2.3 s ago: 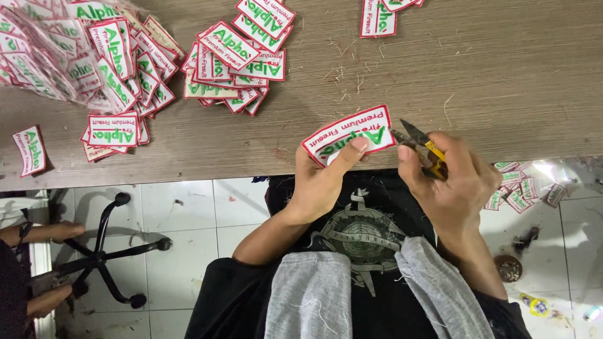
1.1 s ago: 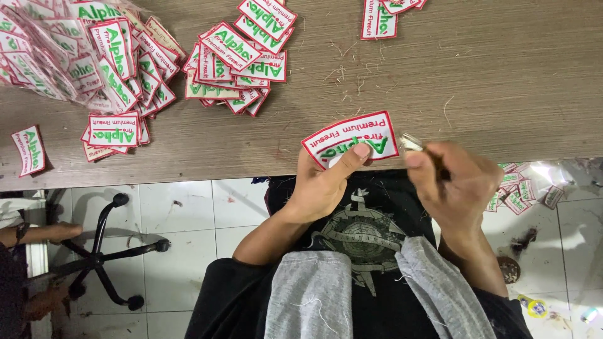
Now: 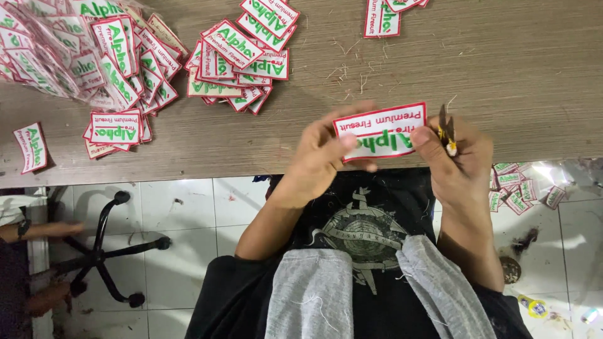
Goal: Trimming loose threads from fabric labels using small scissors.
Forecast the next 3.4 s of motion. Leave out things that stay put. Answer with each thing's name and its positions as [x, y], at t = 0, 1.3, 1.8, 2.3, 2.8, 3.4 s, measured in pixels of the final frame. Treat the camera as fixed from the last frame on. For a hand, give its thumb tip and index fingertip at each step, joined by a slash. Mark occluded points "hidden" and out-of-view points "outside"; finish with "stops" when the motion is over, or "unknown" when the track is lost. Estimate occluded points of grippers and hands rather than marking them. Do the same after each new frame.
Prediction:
yellow-handled thread snips: [447, 135] [408, 145] [412, 147] [403, 150] [399, 146] [427, 147]
red-bordered Alpho fabric label: [381, 133] [368, 136] [370, 134] [368, 136] [366, 140] [370, 145]
left hand: [358, 140]/[373, 106] [371, 141]/[373, 143] [368, 141]/[370, 133] [366, 142]/[369, 134] [364, 142]/[367, 139] [374, 144]/[372, 131]
right hand: [415, 126]/[432, 157] [388, 146]/[410, 135] [395, 148]/[421, 140] [387, 153]/[410, 147] [391, 149]/[408, 150] [398, 140]/[402, 148]

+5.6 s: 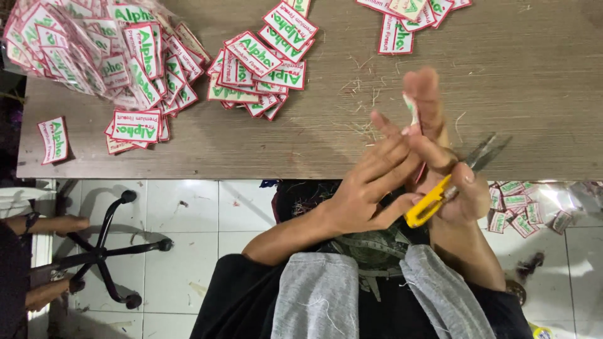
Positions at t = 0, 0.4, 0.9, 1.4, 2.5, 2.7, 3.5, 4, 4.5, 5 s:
yellow-handled thread snips: [452, 185] [479, 127] [427, 86] [468, 31] [452, 76] [417, 91] [420, 91] [426, 90] [419, 101] [435, 92]
red-bordered Alpho fabric label: [415, 127] [385, 142] [396, 98] outside stops
red-bordered Alpho fabric label: [290, 24] [290, 24] [290, 24] [290, 24] [378, 93] [378, 104] [385, 105] [388, 101] [385, 114] [390, 107]
left hand: [418, 194]/[419, 151] [362, 146]/[377, 140] [322, 114]/[330, 106] [263, 45]/[255, 28] [378, 77]/[376, 61] [360, 50]/[364, 45] [380, 82]/[388, 70] [383, 87]/[389, 73] [385, 94]/[388, 77] [380, 88]/[382, 83]
right hand: [456, 163]/[412, 135] [484, 101]/[447, 75] [403, 74]/[401, 91] [453, 15]/[427, 35] [421, 76]/[422, 76] [384, 100]/[397, 98] [403, 93]/[423, 82] [411, 92]/[425, 84] [401, 97]/[403, 100] [414, 96]/[426, 93]

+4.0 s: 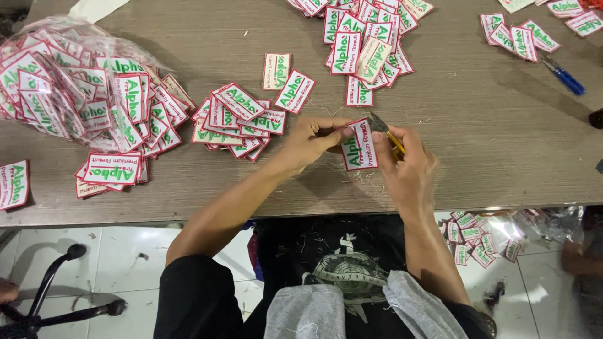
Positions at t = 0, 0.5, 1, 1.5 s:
yellow-handled thread snips: [389, 136] [384, 144] [396, 137] [378, 149]
left hand: [355, 133]/[359, 122] [357, 139]/[358, 125] [353, 134]/[354, 130] [347, 134]/[352, 132]
right hand: [378, 137]/[388, 131] [370, 141]/[371, 144] [380, 141]/[389, 138] [363, 147]/[378, 146]

